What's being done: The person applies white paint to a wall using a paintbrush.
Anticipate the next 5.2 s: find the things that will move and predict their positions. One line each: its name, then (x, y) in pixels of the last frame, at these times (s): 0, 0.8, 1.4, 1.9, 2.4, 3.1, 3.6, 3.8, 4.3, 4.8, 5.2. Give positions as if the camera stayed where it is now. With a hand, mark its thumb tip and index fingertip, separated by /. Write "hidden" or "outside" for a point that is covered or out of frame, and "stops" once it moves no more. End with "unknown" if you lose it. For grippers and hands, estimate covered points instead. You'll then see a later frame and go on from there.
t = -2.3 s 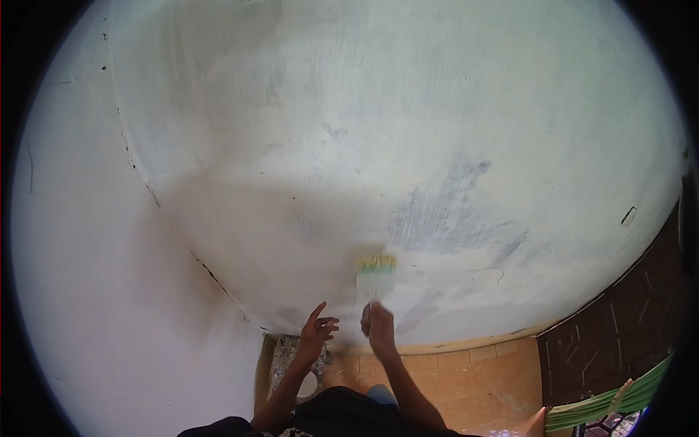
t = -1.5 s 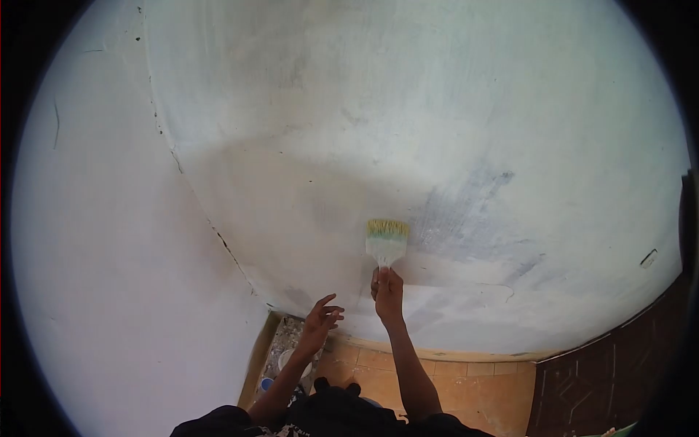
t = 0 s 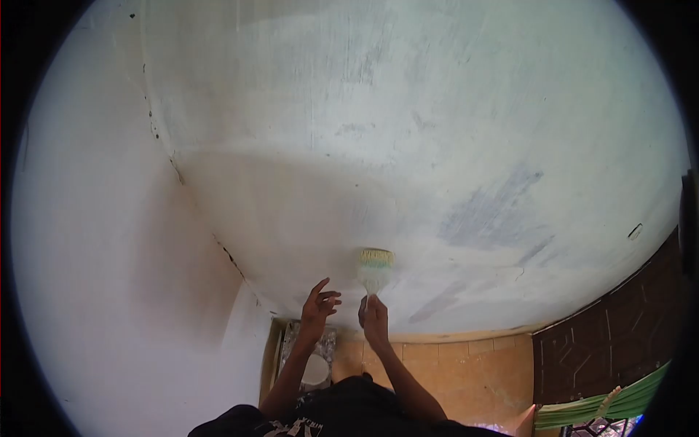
wide paintbrush with white handle: (375, 276) (359, 218) (412, 226) (447, 236) (449, 273) (487, 250) (487, 270) (483, 264) (519, 252) (522, 264) (485, 290)
left hand: (333, 296)/(327, 279) (328, 302)/(318, 283) (346, 303)/(340, 286) (362, 307)/(360, 292) (367, 316)/(368, 302) (413, 313)/(412, 300) (430, 307)/(427, 294) (444, 301)/(439, 286) (459, 292)/(446, 276) (462, 293)/(448, 278) (457, 309)/(441, 292)
right hand: (372, 294)/(364, 310) (360, 240)/(354, 260) (409, 250)/(397, 273) (444, 256)/(428, 275) (444, 290)/(430, 307) (486, 268)/(471, 285) (489, 284)/(477, 300) (484, 278)/(473, 293) (521, 266)/(507, 279) (524, 278)/(514, 296) (488, 305)/(481, 321)

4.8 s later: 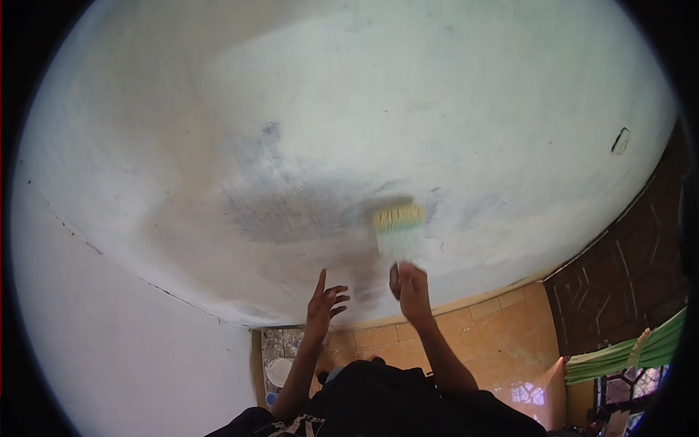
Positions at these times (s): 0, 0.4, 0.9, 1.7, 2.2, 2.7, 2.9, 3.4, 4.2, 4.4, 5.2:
wide paintbrush with white handle: (401, 240) (389, 276) (410, 260) (428, 254) (420, 275) (440, 261) (463, 252) (458, 257) (494, 234) (489, 217) (473, 259)
left hand: (333, 291)/(325, 273) (331, 310)/(321, 290) (326, 321)/(322, 303) (336, 339)/(337, 322) (362, 322)/(360, 304) (407, 304)/(403, 289) (410, 302)/(405, 289) (419, 302)/(414, 287) (412, 313)/(411, 301) (415, 307)/(414, 295) (452, 285)/(449, 275)
right hand: (405, 261)/(400, 287) (395, 293)/(393, 314) (412, 276)/(406, 298) (427, 277)/(416, 298) (425, 294)/(420, 313) (446, 278)/(442, 297) (470, 272)/(464, 292) (462, 274)/(457, 292) (496, 254)/(485, 276) (491, 233)/(480, 254) (477, 274)/(473, 292)

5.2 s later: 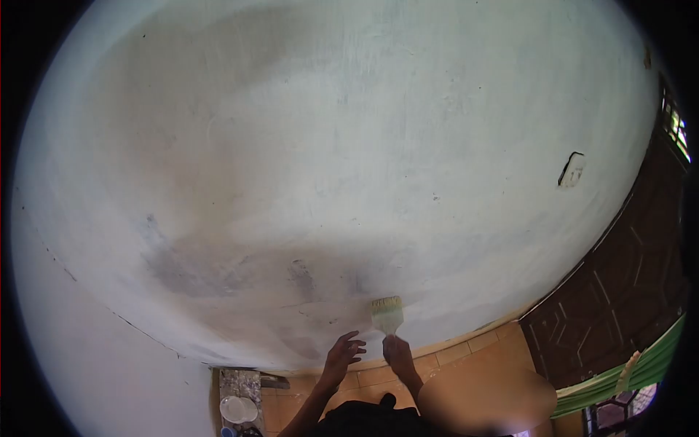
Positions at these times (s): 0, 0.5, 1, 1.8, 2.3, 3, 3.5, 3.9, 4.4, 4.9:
wide paintbrush with white handle: (387, 319) (411, 290) (409, 279) (400, 315) (399, 308) (390, 317) (390, 315) (409, 276) (411, 283) (395, 314)
left hand: (356, 345)/(358, 334) (374, 329)/(371, 316) (381, 330)/(370, 313) (381, 333)/(368, 317) (369, 339)/(357, 323) (371, 335)/(366, 320) (375, 334)/(362, 317) (356, 341)/(343, 322) (339, 340)/(331, 325) (339, 340)/(324, 319)
right hand: (390, 335)/(388, 352) (410, 305)/(406, 321) (414, 294)/(407, 312) (407, 327)/(403, 344) (401, 324)/(402, 341) (396, 329)/(394, 346) (397, 328)/(394, 347) (409, 296)/(407, 315) (411, 301)/(407, 322) (398, 329)/(397, 347)

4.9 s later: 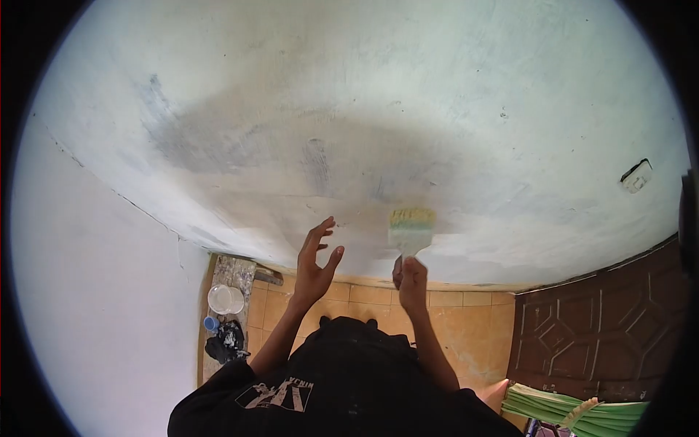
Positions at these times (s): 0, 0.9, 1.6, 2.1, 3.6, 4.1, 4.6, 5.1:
wide paintbrush with white handle: (411, 237) (404, 223) (397, 236) (395, 225) (434, 200) (423, 230) (407, 252) (404, 247)
left hand: (342, 248)/(332, 219) (347, 251)/(344, 229) (373, 210)/(369, 175) (351, 254)/(338, 221) (347, 244)/(347, 231) (351, 244)/(352, 232) (354, 247)/(355, 234) (339, 257)/(341, 245)
right hand: (409, 256)/(401, 275) (402, 238)/(397, 256) (398, 254)/(390, 274) (397, 241)/(391, 258) (433, 224)/(418, 248) (419, 251)/(406, 268) (407, 267)/(396, 286) (404, 261)/(396, 279)

